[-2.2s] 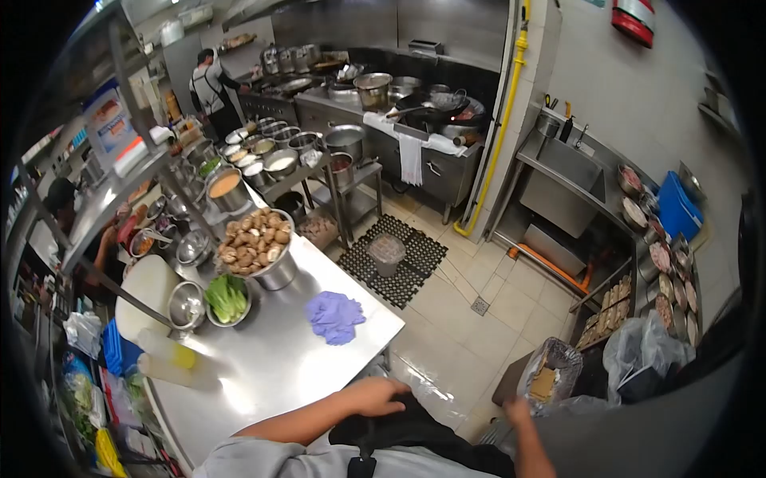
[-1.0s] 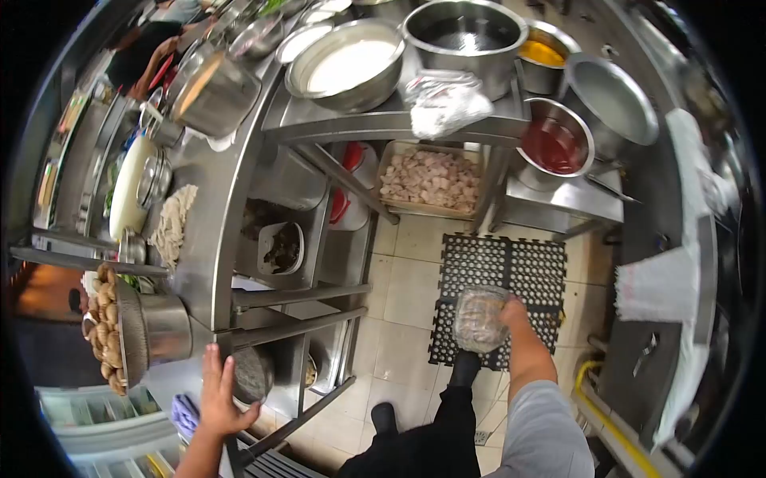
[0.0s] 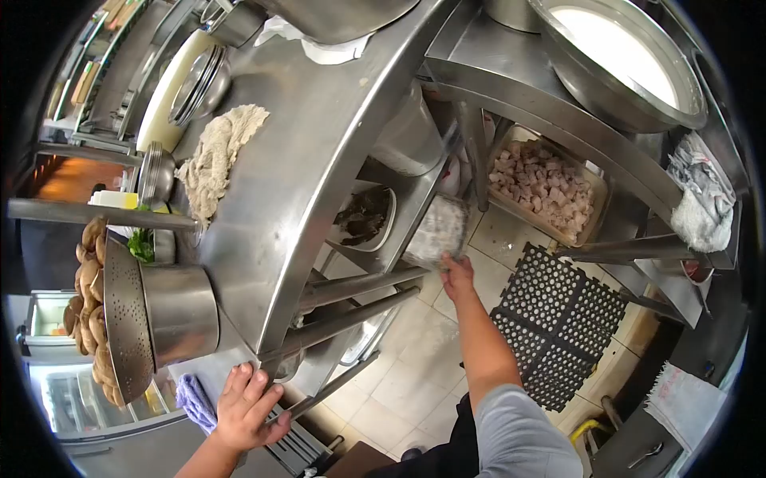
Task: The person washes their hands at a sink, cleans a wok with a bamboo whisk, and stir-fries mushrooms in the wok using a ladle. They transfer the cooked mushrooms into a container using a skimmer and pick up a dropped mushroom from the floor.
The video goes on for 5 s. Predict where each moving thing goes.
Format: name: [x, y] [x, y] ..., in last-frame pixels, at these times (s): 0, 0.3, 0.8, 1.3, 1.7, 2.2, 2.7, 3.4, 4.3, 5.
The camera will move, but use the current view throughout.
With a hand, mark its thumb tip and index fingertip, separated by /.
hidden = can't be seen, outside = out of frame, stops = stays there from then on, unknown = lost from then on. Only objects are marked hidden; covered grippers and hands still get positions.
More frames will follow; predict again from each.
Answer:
left hand: [281, 412]/[277, 389] [280, 416]/[278, 393] [303, 458]/[288, 445] unknown
right hand: [444, 254]/[453, 251] [411, 264]/[429, 261] outside unknown

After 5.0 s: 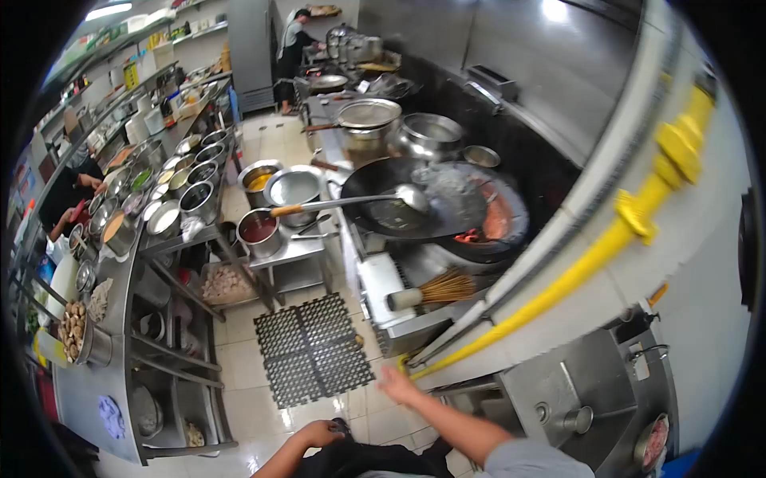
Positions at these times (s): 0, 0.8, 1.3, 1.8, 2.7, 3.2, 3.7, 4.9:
long steel ladle with wooden handle: [571, 268] [571, 268] [420, 264] [457, 270] [438, 157] [455, 156] [429, 138] [434, 141]
large black wok: [409, 200] [409, 200] [409, 200] [447, 183] [467, 203] stops
small white cloth: hidden [342, 176] [342, 176] [342, 176] [355, 175] [355, 197] [336, 179] [337, 163]
left hand: [344, 437]/[336, 429] [238, 287]/[240, 282] [327, 178]/[336, 162] [397, 197]/[391, 199] [355, 170]/[357, 152] [350, 191]/[349, 184] [334, 156]/[345, 171] [335, 146]/[341, 157]
right hand: [375, 386]/[381, 367] [304, 244]/[309, 246] [362, 244]/[366, 251] [398, 242]/[406, 245] [423, 118]/[417, 119] [415, 120]/[417, 123] [413, 113]/[410, 117] [424, 116]/[416, 114]

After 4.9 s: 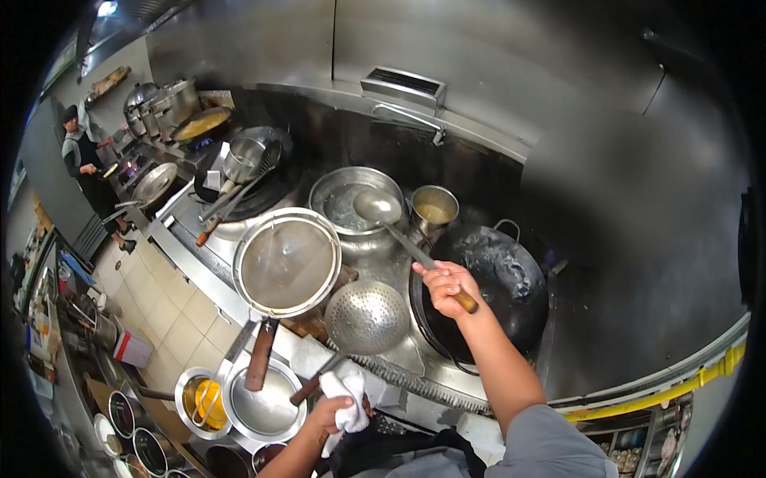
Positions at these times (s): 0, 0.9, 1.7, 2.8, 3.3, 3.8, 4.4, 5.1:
long steel ladle with wooden handle: [408, 245] [434, 296] [355, 331] stops
large black wok: [485, 293] [485, 293] [485, 293] [481, 299] [482, 299] [484, 310] [500, 313] [512, 317]
bamboo wok whisk: [519, 390] [519, 390] [516, 391] [520, 284] [471, 271] [587, 317] [562, 338] [574, 328]
small white cloth: [347, 394] [340, 401] [433, 389] [455, 371] [455, 371] [427, 375] [439, 383] [438, 368]
left hand: [350, 402]/[362, 399] [360, 412]/[345, 383] [437, 371]/[450, 376] [463, 361]/[463, 364] [466, 360]/[467, 362] [446, 373]/[446, 368] [459, 382]/[457, 376] [461, 376]/[458, 370]
right hand: [439, 262]/[422, 264] [443, 367]/[444, 363] [511, 427]/[530, 422] [538, 294]/[537, 293] [483, 298]/[486, 280] [606, 348]/[607, 326] [589, 348]/[582, 342] [583, 349]/[584, 334]

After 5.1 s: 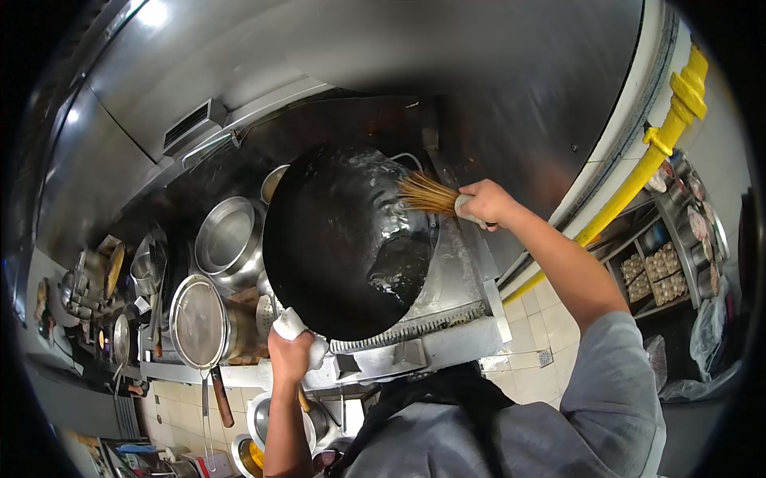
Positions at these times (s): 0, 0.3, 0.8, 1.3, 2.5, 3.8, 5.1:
long steel ladle with wooden handle: [299, 394] [299, 394] [299, 394] [299, 394] [299, 394] [249, 344] outside
large black wok: [347, 241] [349, 238] [334, 254] [349, 235] [353, 232] stops
bamboo wok whisk: [440, 197] [450, 223] [450, 198] [383, 150] [394, 219] [463, 295] [463, 295]
small white cloth: [298, 335] [289, 327] [302, 357] [352, 318] [352, 317] [317, 370] [317, 370]
left hand: [308, 333]/[305, 329] [299, 333]/[286, 321] [309, 358]/[308, 350] [349, 304]/[355, 304] [352, 303]/[360, 304] [306, 396]/[303, 400] outside
right hand: [463, 212]/[462, 192] [472, 241]/[475, 226] [471, 240]/[479, 218] [384, 181]/[390, 156] [405, 230]/[403, 214] [383, 361]/[385, 349] outside

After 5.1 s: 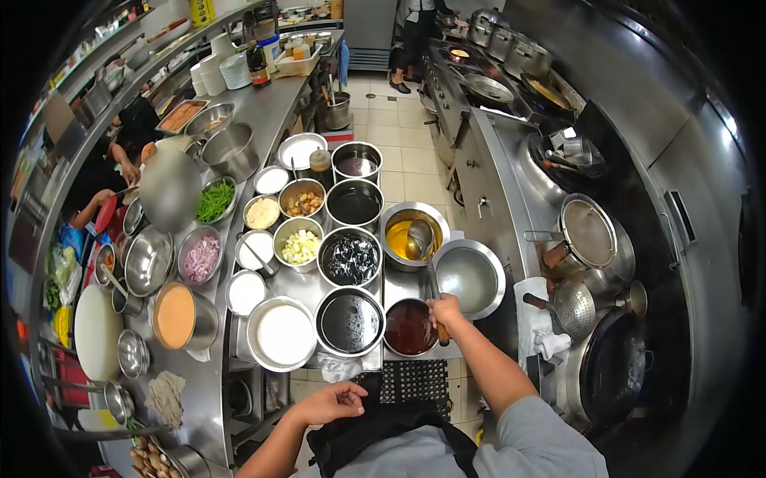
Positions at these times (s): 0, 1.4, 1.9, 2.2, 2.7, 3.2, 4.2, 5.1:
long steel ladle with wooden handle: [431, 272] [623, 392] [639, 411] [632, 403] [643, 337] [629, 283] [650, 382] [415, 231]
left hand: [361, 410]/[365, 397] [510, 319]/[504, 300] [523, 336]/[519, 315] [453, 427]/[449, 410] [354, 453]/[343, 440] outside [333, 441]/[332, 442] [303, 435]/[305, 437]
right hand: [428, 300]/[431, 301] [622, 424]/[615, 417] [623, 440]/[620, 436] [617, 426]/[615, 424] [644, 353]/[639, 354] [626, 291]/[627, 295] [633, 417]/[636, 410] [435, 287]/[430, 275]

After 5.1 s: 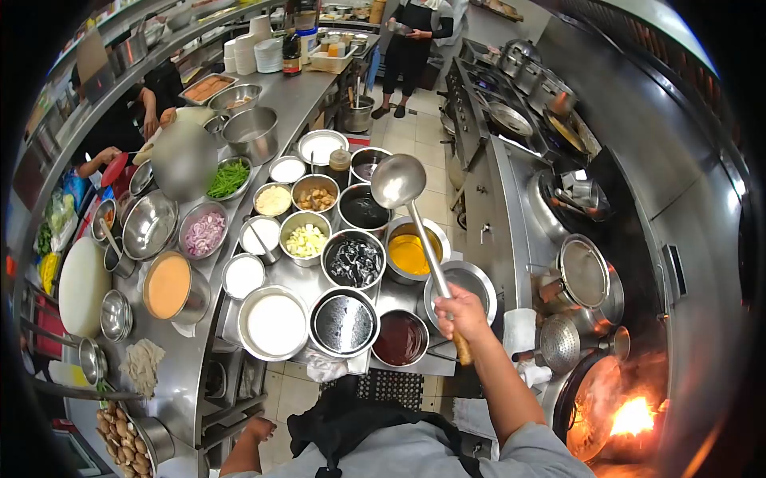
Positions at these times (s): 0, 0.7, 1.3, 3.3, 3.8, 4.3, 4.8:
long steel ladle with wooden handle: [425, 245] [396, 244] [495, 284] hidden [595, 466] [607, 475] outside
steel colander of mushrooms: [123, 440] [123, 440] [123, 440] [119, 451] [208, 475] [600, 402] [627, 394]
left hand: [274, 427]/[276, 430] [274, 409]/[275, 410] [281, 419]/[278, 414] [127, 476]/[125, 470] outside [604, 399]/[601, 392] [635, 409]/[636, 406]
right hand: [436, 301]/[433, 289] [413, 294]/[408, 285] [537, 351]/[507, 337] [520, 468]/[522, 466] outside outside outside

